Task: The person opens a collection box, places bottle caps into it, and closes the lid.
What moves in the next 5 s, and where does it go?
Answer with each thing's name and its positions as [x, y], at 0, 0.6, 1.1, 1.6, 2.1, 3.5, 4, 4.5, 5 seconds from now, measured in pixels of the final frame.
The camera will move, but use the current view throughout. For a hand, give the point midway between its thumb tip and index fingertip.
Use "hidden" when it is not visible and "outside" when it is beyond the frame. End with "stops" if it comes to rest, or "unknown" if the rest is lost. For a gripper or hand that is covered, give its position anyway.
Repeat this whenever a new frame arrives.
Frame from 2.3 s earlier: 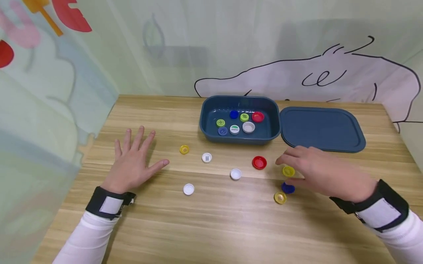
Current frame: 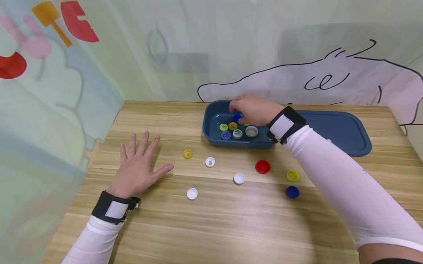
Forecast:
dark blue bottle cap: [292, 192] [292, 192] [292, 192] [292, 192] [293, 185] [265, 131] stops
right hand: [239, 120] [265, 149] [289, 187] [293, 197] [294, 188] [270, 128] [286, 145] [292, 171] unknown

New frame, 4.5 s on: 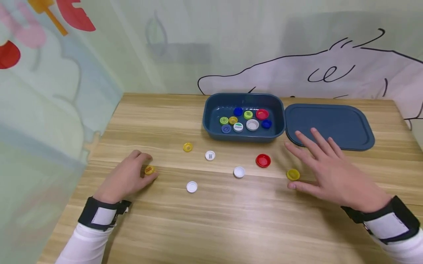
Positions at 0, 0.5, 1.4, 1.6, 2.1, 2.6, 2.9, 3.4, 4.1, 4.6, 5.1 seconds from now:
golden yellow bottle cap: [149, 170] [148, 168] [206, 116] [213, 117] [216, 126] stops
bright yellow bottle cap: [293, 175] [293, 175] [293, 175] [293, 175] [293, 175] [293, 175] [293, 175] [293, 175] [279, 138] [238, 107] [229, 114]
left hand: [159, 167] [157, 169] [214, 119] [221, 118] [219, 116] [202, 127] [192, 138] [185, 146] [181, 149] [180, 151] unknown

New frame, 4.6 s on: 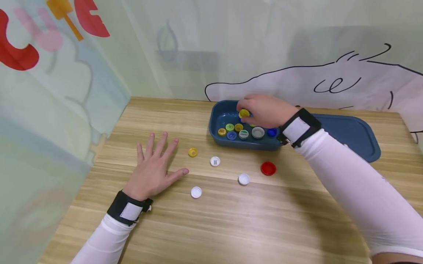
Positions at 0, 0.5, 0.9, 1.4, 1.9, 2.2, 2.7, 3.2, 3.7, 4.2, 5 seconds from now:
bright yellow bottle cap: [245, 114] [236, 120] stops
red bottle cap: [268, 169] [268, 169] [268, 169] [268, 169] [268, 169] [268, 169] [269, 170] [277, 138] [273, 140] stops
right hand: [244, 119] [237, 114] [246, 122] [268, 150] [271, 171] [269, 173] [269, 173] [277, 145] [278, 137] [291, 140] unknown

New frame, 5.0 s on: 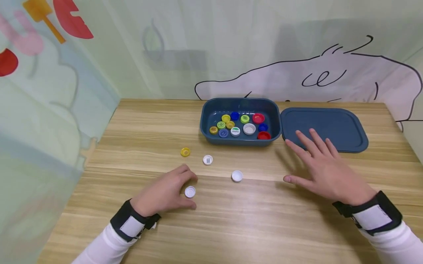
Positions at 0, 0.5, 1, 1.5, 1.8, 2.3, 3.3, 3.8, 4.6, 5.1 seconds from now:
white bottle cap: [190, 191] [189, 191] [197, 159] [227, 122] [237, 118] [239, 123] stops
golden yellow bottle cap: [185, 152] [185, 152] [185, 152] [185, 152] [185, 152] [185, 152] [185, 152] [184, 152] [190, 127] [213, 109]
left hand: [201, 193] [198, 192] [207, 163] [237, 126] [245, 122] [245, 120] [194, 132] [194, 151] [200, 130] [221, 111]

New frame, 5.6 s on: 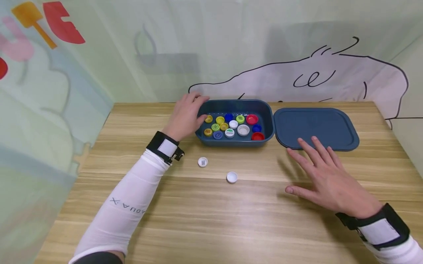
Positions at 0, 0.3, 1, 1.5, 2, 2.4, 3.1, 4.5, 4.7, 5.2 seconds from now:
white bottle cap with blue top: [232, 177] [232, 177] [232, 177] [232, 177] [232, 176] [231, 176] [239, 132] [245, 138] stops
left hand: [213, 107] [204, 111] [186, 134] unknown

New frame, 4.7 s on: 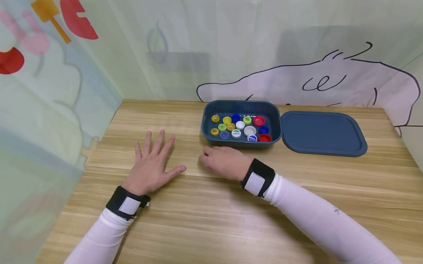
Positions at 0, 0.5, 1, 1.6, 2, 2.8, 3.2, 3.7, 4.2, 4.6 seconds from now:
white bottle cap with QR code: [208, 160] [209, 157] [242, 119] [245, 118] [248, 118] hidden hidden hidden hidden hidden
dark blue box lid: [324, 133] [324, 133] [324, 133] [324, 133] [324, 133] [324, 133] [325, 134] [330, 150] [311, 170] [286, 178]
right hand: [209, 164] [213, 158] [242, 124] [254, 118] [269, 115] [352, 124] [367, 136] [374, 147] [352, 161] [325, 168]

